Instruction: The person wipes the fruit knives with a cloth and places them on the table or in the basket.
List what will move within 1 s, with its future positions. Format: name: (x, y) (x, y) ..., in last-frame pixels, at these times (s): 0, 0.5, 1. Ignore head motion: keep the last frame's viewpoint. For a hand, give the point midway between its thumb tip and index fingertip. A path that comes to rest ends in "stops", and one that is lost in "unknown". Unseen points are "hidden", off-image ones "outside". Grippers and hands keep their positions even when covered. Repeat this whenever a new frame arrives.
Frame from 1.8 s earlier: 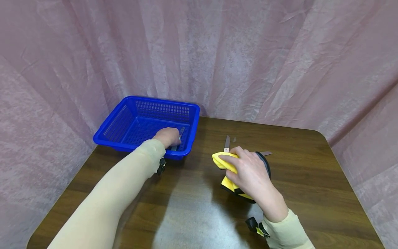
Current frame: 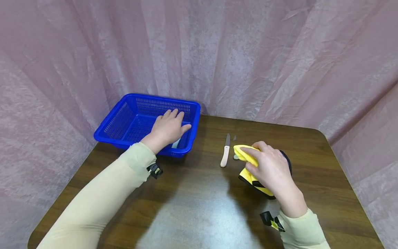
yellow cloth with dark backing: (252, 167) (258, 168) (261, 169)
left hand: (185, 119) (197, 121) (209, 130)
right hand: (244, 155) (249, 156) (253, 157)

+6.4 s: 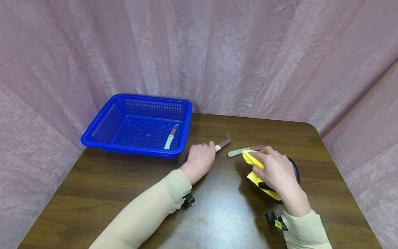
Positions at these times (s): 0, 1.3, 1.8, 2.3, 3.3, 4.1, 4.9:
fruit knife with cream handle: (218, 148) (212, 147) (209, 147) (208, 145) stops
yellow cloth with dark backing: (259, 172) (251, 164) (245, 163) (242, 160) (230, 156) stops
left hand: (208, 151) (202, 151) (199, 151) (198, 150) stops
right hand: (251, 159) (243, 151) (238, 150) (235, 148) (222, 144) stops

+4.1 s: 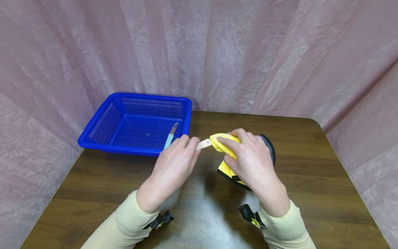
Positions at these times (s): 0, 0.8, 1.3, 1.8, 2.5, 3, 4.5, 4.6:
yellow cloth with dark backing: (231, 158) (232, 159) (233, 158) (235, 157) (237, 157) (240, 156) (246, 154) (246, 154)
right hand: (222, 146) (222, 147) (224, 147) (226, 146) (228, 144) (231, 143) (238, 140) (238, 140)

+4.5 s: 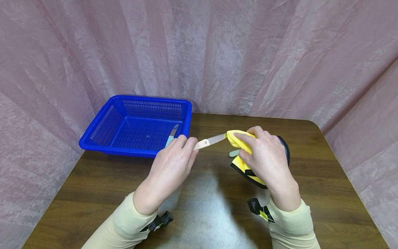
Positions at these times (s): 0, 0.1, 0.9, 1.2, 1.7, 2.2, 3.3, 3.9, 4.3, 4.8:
yellow cloth with dark backing: (246, 155) (246, 155) (248, 153) (240, 155) (232, 157) (231, 158) (234, 157) (237, 156) (240, 155) (242, 154)
right hand: (238, 141) (238, 141) (240, 140) (231, 143) (223, 146) (222, 147) (225, 146) (228, 144) (231, 143) (233, 142)

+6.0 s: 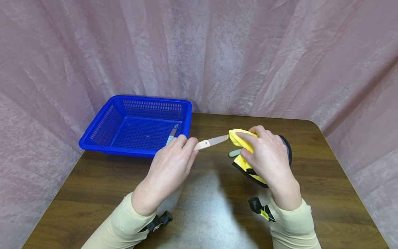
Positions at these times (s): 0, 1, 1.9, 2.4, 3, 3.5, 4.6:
yellow cloth with dark backing: (248, 154) (249, 153) (247, 154) (245, 153) (240, 156) (232, 159) (230, 161)
right hand: (240, 141) (241, 140) (239, 140) (237, 141) (230, 144) (223, 148) (219, 150)

